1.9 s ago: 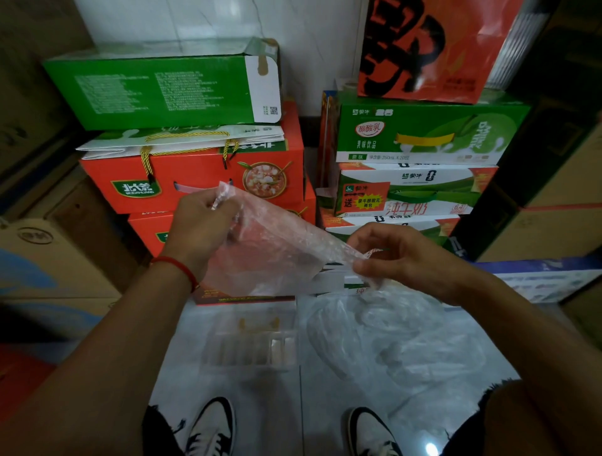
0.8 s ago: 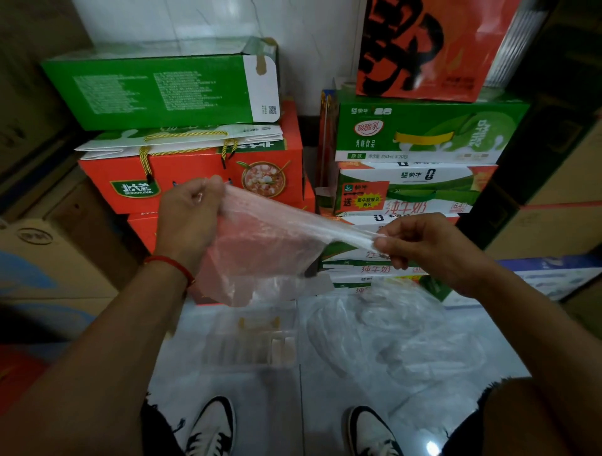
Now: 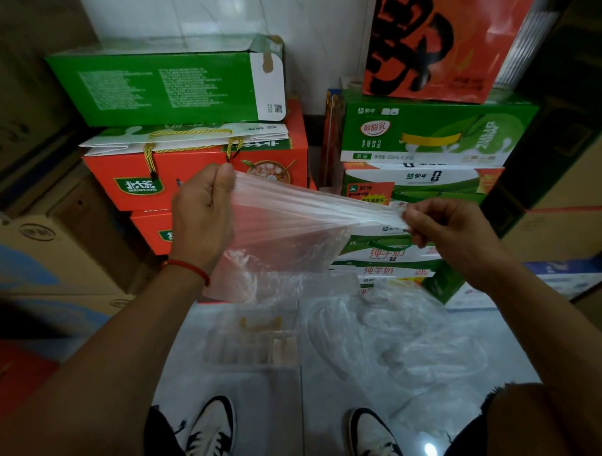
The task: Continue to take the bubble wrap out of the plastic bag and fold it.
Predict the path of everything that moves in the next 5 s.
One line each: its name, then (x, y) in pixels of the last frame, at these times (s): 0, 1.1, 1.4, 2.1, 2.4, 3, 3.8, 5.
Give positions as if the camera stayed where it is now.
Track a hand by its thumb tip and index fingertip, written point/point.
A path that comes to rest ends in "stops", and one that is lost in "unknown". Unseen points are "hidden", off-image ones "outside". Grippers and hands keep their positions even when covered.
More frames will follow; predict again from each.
translucent plastic bag with handles: (292, 233) (315, 229) (317, 210) (316, 227) (319, 227) (318, 250) (311, 265) (311, 237)
left hand: (225, 161)/(223, 197) (250, 195)/(268, 205) (277, 232)/(286, 229) (273, 217)/(271, 192) (275, 217)/(275, 201) (276, 228)/(278, 220) (292, 240)/(287, 247) (276, 217)/(281, 199)
right hand: (408, 215)/(405, 225) (358, 188)/(356, 210) (370, 193)/(363, 213) (366, 217)/(364, 207) (365, 220)/(364, 204) (365, 217)/(362, 209) (349, 236)/(352, 246) (354, 211)/(349, 204)

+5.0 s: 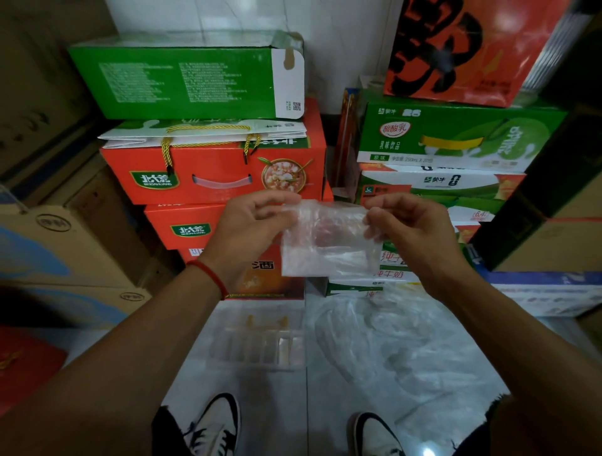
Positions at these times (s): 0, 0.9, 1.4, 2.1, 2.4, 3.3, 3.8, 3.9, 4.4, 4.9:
translucent plastic bag with handles: (329, 239) (331, 237) (328, 275) (333, 268) (345, 254) (351, 259) (358, 244) (354, 241) (339, 229) (344, 234)
left hand: (294, 217)/(300, 199) (298, 221)/(300, 211) (324, 245)/(325, 247) (320, 250)/(321, 244) (316, 248)/(317, 248) (319, 225)/(321, 224) (333, 249)/(331, 248) (332, 246)/(329, 244) (314, 232)/(315, 231) (304, 222)/(323, 216)
right hand: (374, 213)/(369, 207) (370, 218)/(369, 216) (318, 242)/(321, 239) (333, 242)/(337, 245) (349, 232)/(349, 224) (338, 236)/(333, 224) (347, 223)/(345, 217) (338, 239)/(337, 227) (355, 233)/(343, 224) (369, 223)/(349, 214)

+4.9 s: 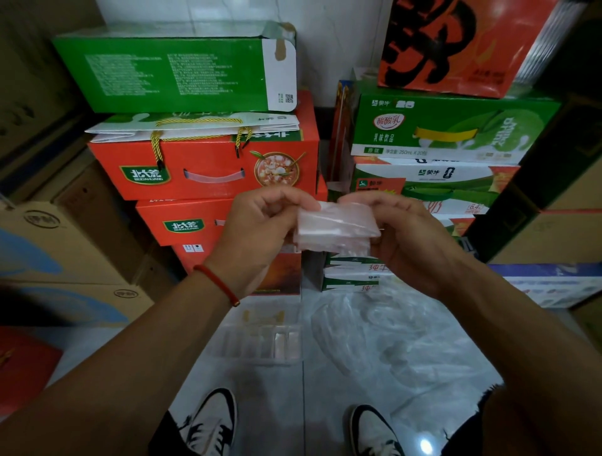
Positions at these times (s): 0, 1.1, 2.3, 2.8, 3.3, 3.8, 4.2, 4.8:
translucent plastic bag with handles: (336, 228) (339, 216) (330, 213) (335, 208) (327, 215) (314, 212) (323, 219) (323, 218)
left hand: (296, 215)/(315, 209) (309, 188)/(320, 212) (298, 181)/(302, 206) (312, 212)/(322, 201) (293, 182)/(298, 209) (275, 173)/(279, 204) (291, 175)/(298, 211) (293, 184)/(301, 206)
right hand: (361, 216)/(341, 207) (322, 219)/(342, 182) (315, 195)/(311, 198) (331, 189)/(329, 189) (318, 184)/(318, 217) (367, 157)/(335, 201) (315, 195)/(314, 198) (323, 192)/(320, 196)

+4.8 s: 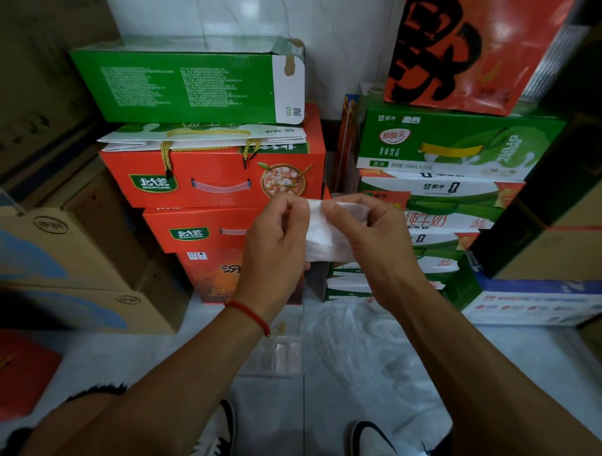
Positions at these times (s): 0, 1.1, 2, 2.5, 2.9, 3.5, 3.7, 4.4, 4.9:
translucent plastic bag with handles: (329, 231) (331, 232) (316, 224) (328, 231) (332, 234) (330, 217) (332, 223) (337, 233) (338, 228)
left hand: (301, 198)/(308, 219) (297, 195)/(307, 219) (278, 189)/(291, 210) (307, 192)/(320, 219) (324, 201)/(339, 201) (354, 238)/(359, 246) (354, 248)/(366, 251) (352, 241)/(363, 259) (315, 213)/(326, 236)
right hand: (330, 205)/(326, 209) (320, 211)/(320, 212) (339, 202)/(324, 206) (335, 208)/(328, 206) (337, 208)/(325, 188) (341, 202)/(339, 203) (347, 205)/(343, 197) (345, 208)/(345, 213) (347, 193)/(336, 216)

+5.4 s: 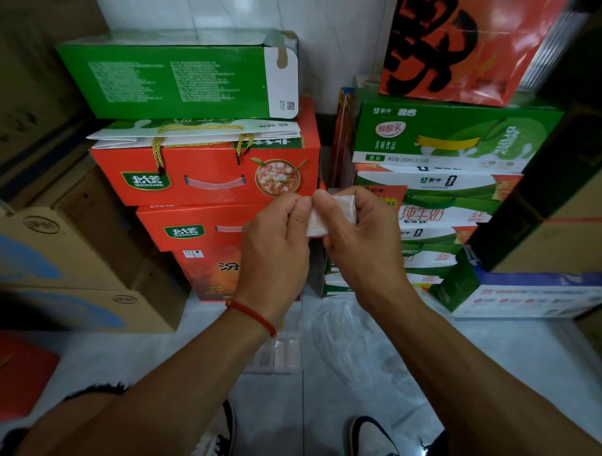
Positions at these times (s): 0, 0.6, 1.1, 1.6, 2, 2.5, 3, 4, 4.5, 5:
translucent plastic bag with handles: (329, 214) (318, 211) (336, 207) (324, 214) (320, 207) (329, 216) (329, 218) (325, 220) (326, 221) (322, 225)
left hand: (302, 198)/(305, 226) (297, 191)/(300, 220) (315, 209)/(328, 216) (305, 223)/(313, 223) (301, 219)/(312, 203) (305, 221)/(323, 211) (315, 222)/(322, 217) (308, 225)/(320, 225) (308, 215)/(313, 223) (300, 220)/(305, 224)
right hand: (319, 192)/(322, 213) (342, 184)/(321, 213) (333, 205)/(333, 201) (336, 223)/(329, 212) (345, 217)/(332, 203) (340, 214)/(333, 207) (334, 222)/(335, 209) (323, 223)/(326, 222) (333, 214)/(330, 222) (338, 218)/(335, 230)

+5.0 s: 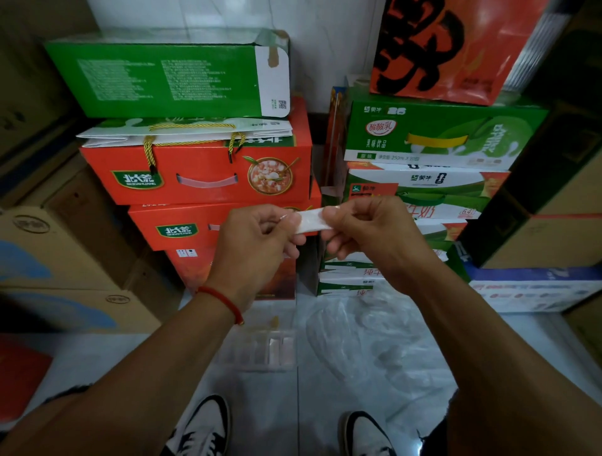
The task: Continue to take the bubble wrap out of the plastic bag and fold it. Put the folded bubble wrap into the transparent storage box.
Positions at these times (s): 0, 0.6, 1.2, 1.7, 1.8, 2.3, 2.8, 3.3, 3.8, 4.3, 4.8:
translucent plastic bag with handles: (312, 220) (278, 250) (285, 307) (275, 345) (273, 348) (275, 353) (275, 351) stops
crumpled clear plastic bag: (334, 337) (334, 337) (334, 337) (334, 337) (334, 337) (334, 337) (334, 337) (334, 337) (340, 326) (408, 293) (387, 278)
left hand: (292, 216)/(297, 220) (263, 262)/(264, 263) (217, 329)/(217, 314) (225, 304)/(220, 311) (225, 306)/(220, 308) (216, 313)/(210, 315) (224, 312)/(218, 313) (237, 311)/(231, 311) (310, 312)/(308, 302) (391, 258)/(393, 249) (340, 222)/(301, 256)
right hand: (329, 214)/(326, 226) (296, 234)/(296, 243) (293, 290)/(293, 292) (272, 334)/(273, 332) (270, 336)/(271, 334) (283, 348)/(286, 339) (274, 358)/(276, 335) (324, 353)/(339, 328) (344, 337)/(356, 350) (481, 295)/(491, 301) (488, 205)/(462, 218)

